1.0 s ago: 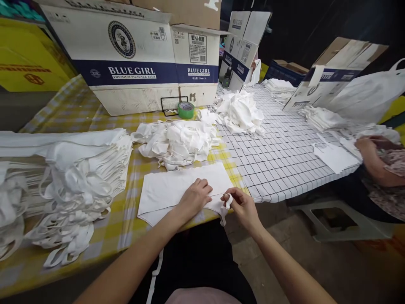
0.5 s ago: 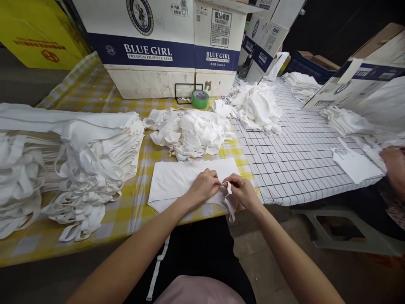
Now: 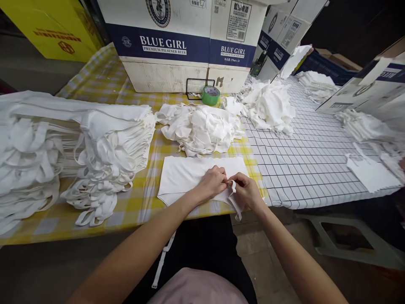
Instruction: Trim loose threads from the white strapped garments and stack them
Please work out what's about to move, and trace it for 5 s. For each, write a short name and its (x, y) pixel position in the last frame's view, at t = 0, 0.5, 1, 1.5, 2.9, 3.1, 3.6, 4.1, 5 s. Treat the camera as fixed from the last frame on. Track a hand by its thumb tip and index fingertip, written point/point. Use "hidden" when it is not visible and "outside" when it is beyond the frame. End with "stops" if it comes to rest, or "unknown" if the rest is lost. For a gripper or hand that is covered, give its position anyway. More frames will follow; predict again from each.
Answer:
white strapped camisole: (197, 177) (197, 177) (200, 178) (206, 184) (199, 199) (199, 197) (202, 192) (203, 191) (198, 195)
left hand: (228, 184)/(227, 187) (228, 184)/(228, 187) (223, 190)/(229, 190) (186, 192)/(198, 182) outside outside (194, 280)/(194, 264) (184, 251)/(193, 242) (191, 256)/(200, 282)
right hand: (233, 182)/(229, 183) (238, 186)/(230, 187) (253, 205)/(242, 198) (212, 249)/(211, 236) (237, 297)/outside (246, 271)/(226, 268) (214, 274)/(208, 275) outside (205, 247)/(199, 245)

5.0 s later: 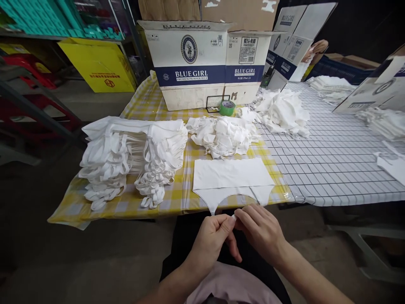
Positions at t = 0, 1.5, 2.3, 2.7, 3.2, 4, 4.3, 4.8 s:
white strapped camisole: (232, 179) (223, 174) (225, 173) (226, 174) (227, 174) (231, 178) (235, 172) (174, 130)
left hand: (234, 217)/(242, 237) (217, 180)/(218, 182) (217, 181)/(217, 183) (217, 181)/(218, 182) (217, 185)/(218, 185) (199, 165)/(196, 167) (203, 158)/(201, 159) (16, 94)/(27, 96)
right hand: (240, 219)/(236, 217) (222, 179)/(219, 180) (220, 177)/(218, 179) (226, 178)/(220, 179) (224, 183)/(219, 181) (257, 160)/(262, 163) (268, 156)/(270, 160) (280, 130)/(274, 138)

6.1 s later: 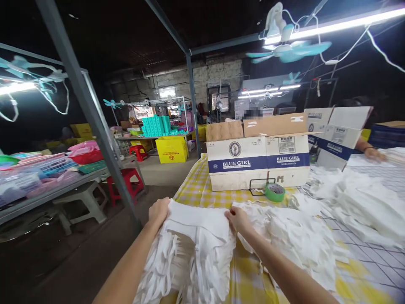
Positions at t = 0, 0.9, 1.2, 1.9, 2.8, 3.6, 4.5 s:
white strapped camisole: (197, 221) (187, 218) stops
white strapped camisole: hidden (302, 245) (358, 270) outside hidden hidden outside
left hand: (170, 201)/(170, 205) (286, 263)/(276, 232) outside outside unknown
right hand: (228, 211)/(231, 216) (323, 210)/(324, 221) (393, 230)/(393, 246) outside unknown

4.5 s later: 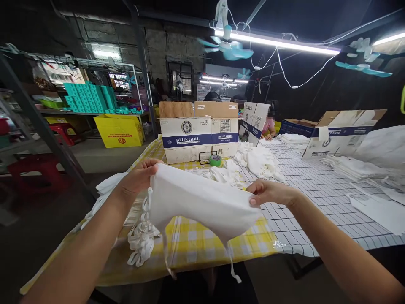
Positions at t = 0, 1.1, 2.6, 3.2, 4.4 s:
white strapped camisole: (202, 205) (200, 232) (234, 246) (227, 222) (223, 226)
left hand: (156, 168)/(158, 173) (212, 202)/(209, 206) (180, 224)/(184, 217) (197, 213)/(199, 203) (198, 207)/(193, 210)
right hand: (253, 203)/(255, 208) (226, 181)/(230, 184) (277, 213)/(271, 204) (251, 200)/(253, 204) (248, 205)/(256, 210)

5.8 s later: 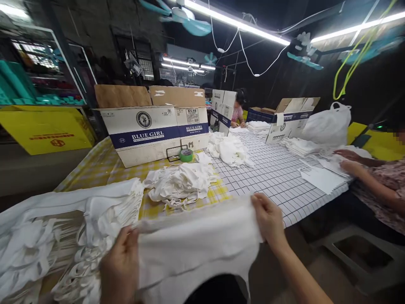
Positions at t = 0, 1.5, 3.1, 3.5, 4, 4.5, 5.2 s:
white strapped camisole: (196, 252) (195, 228) (189, 231) (193, 230) (192, 224) (190, 226) (189, 229)
left hand: (142, 230)/(143, 227) (191, 207)/(196, 201) (237, 234)/(240, 215) (266, 233)/(271, 249) (243, 228)/(244, 233) (212, 225)/(218, 226) (211, 223)/(216, 224)
right hand: (254, 199)/(251, 201) (231, 225)/(229, 212) (306, 274)/(301, 272) (272, 238)/(262, 230) (255, 228)/(248, 224) (251, 225)/(243, 220) (224, 217)/(221, 219)

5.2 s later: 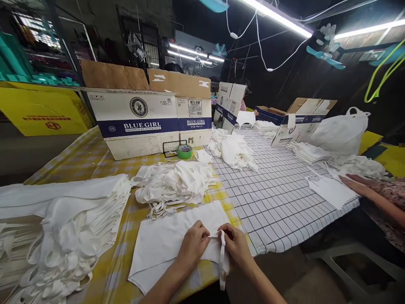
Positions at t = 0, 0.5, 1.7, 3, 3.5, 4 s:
white strapped camisole: (178, 243) (179, 244) (179, 246) (186, 247) (188, 245) (178, 259)
left hand: (206, 237)/(211, 238) (207, 237)/(211, 239) (209, 237)/(209, 241) (155, 272)/(168, 248) (155, 278)/(167, 253) outside
right hand: (222, 232)/(218, 234) (220, 236)/(214, 237) (216, 235)/(209, 239) outside unknown

